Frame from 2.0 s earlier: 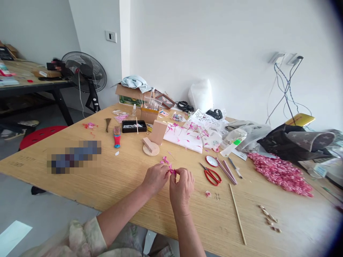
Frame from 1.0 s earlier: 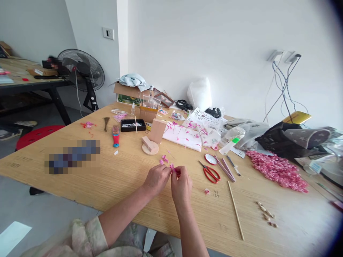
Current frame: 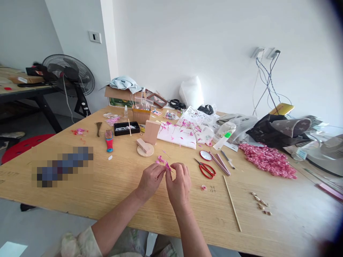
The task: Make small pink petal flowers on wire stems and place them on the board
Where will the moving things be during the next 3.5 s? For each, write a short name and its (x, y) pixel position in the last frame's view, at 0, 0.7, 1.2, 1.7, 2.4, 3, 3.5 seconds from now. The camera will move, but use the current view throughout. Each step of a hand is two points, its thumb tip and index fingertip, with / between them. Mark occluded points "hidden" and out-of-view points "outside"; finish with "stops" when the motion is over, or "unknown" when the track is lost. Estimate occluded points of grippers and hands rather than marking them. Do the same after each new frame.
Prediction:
right hand: (169, 169)/(169, 169) (172, 170)/(171, 175) (172, 169)/(171, 174) (170, 171)/(170, 175) (168, 170)/(168, 171) (168, 172)/(171, 167) (169, 184)/(167, 189)

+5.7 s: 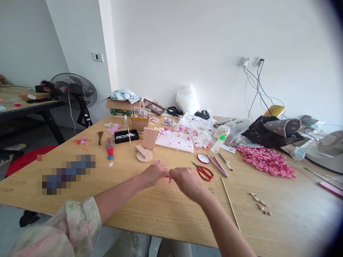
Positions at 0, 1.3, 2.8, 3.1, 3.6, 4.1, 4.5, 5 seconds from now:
pink petal flower on wire stem: (170, 178) (171, 181) (162, 168) (163, 168) (165, 169) (165, 171) (162, 167) (164, 166)
right hand: (176, 177)/(174, 183) (174, 176)/(174, 183) (167, 177)/(167, 182) (178, 179)/(179, 176) (173, 180)/(169, 176) (171, 179)/(164, 178) (171, 179)/(173, 173) (166, 171)/(166, 171)

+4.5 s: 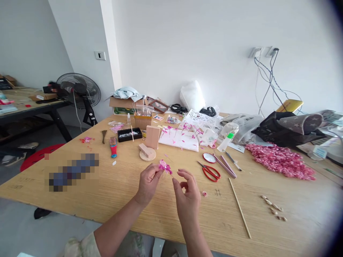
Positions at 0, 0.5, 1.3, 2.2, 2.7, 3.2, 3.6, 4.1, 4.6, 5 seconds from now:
pink petal flower on wire stem: (165, 167) (167, 166) (174, 167) (185, 157) (182, 159) (179, 160) (176, 157) (175, 155) (179, 160) (178, 160)
small pink petal sprig on wire: (162, 163) (162, 163) (162, 163) (166, 159) (178, 156) hidden hidden hidden hidden hidden
left hand: (164, 171)/(167, 173) (166, 169)/(169, 170) (172, 170)/(177, 169) (169, 162)/(169, 162) (180, 157)/(182, 161) (179, 163)/(177, 167) (177, 162)/(174, 164) (176, 159)/(173, 162) (181, 163)/(177, 164) (176, 164)/(177, 166)
right hand: (174, 180)/(176, 173) (169, 171)/(169, 171) (174, 169)/(174, 170) (184, 158)/(185, 161) (181, 158)/(178, 161) (178, 160)/(177, 164) (177, 160)/(176, 162) (176, 160)/(175, 163) stops

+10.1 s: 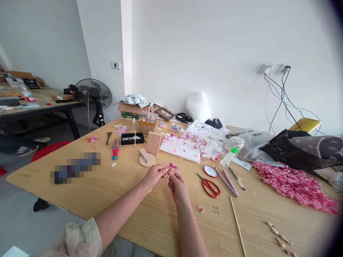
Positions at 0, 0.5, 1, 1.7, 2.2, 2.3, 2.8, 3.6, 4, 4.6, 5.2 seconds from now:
pink petal flower on wire stem: (173, 167) (167, 166) (173, 164) (168, 164) (171, 165) (168, 165) (168, 164) (170, 164) (166, 164) stops
left hand: (171, 169)/(174, 171) (171, 168)/(170, 170) (167, 168)/(170, 170) (170, 168)/(169, 171) (171, 169)/(173, 170) (171, 169)/(172, 169) (171, 169)/(171, 170) (171, 168)/(171, 170) (170, 169)/(168, 169) stops
right hand: (170, 172)/(169, 174) (166, 172)/(164, 175) (170, 172)/(168, 174) (166, 172)/(164, 175) (167, 172)/(163, 173) (166, 171)/(163, 174) (166, 173)/(164, 173) (167, 174)/(165, 173) (165, 173)/(162, 174) stops

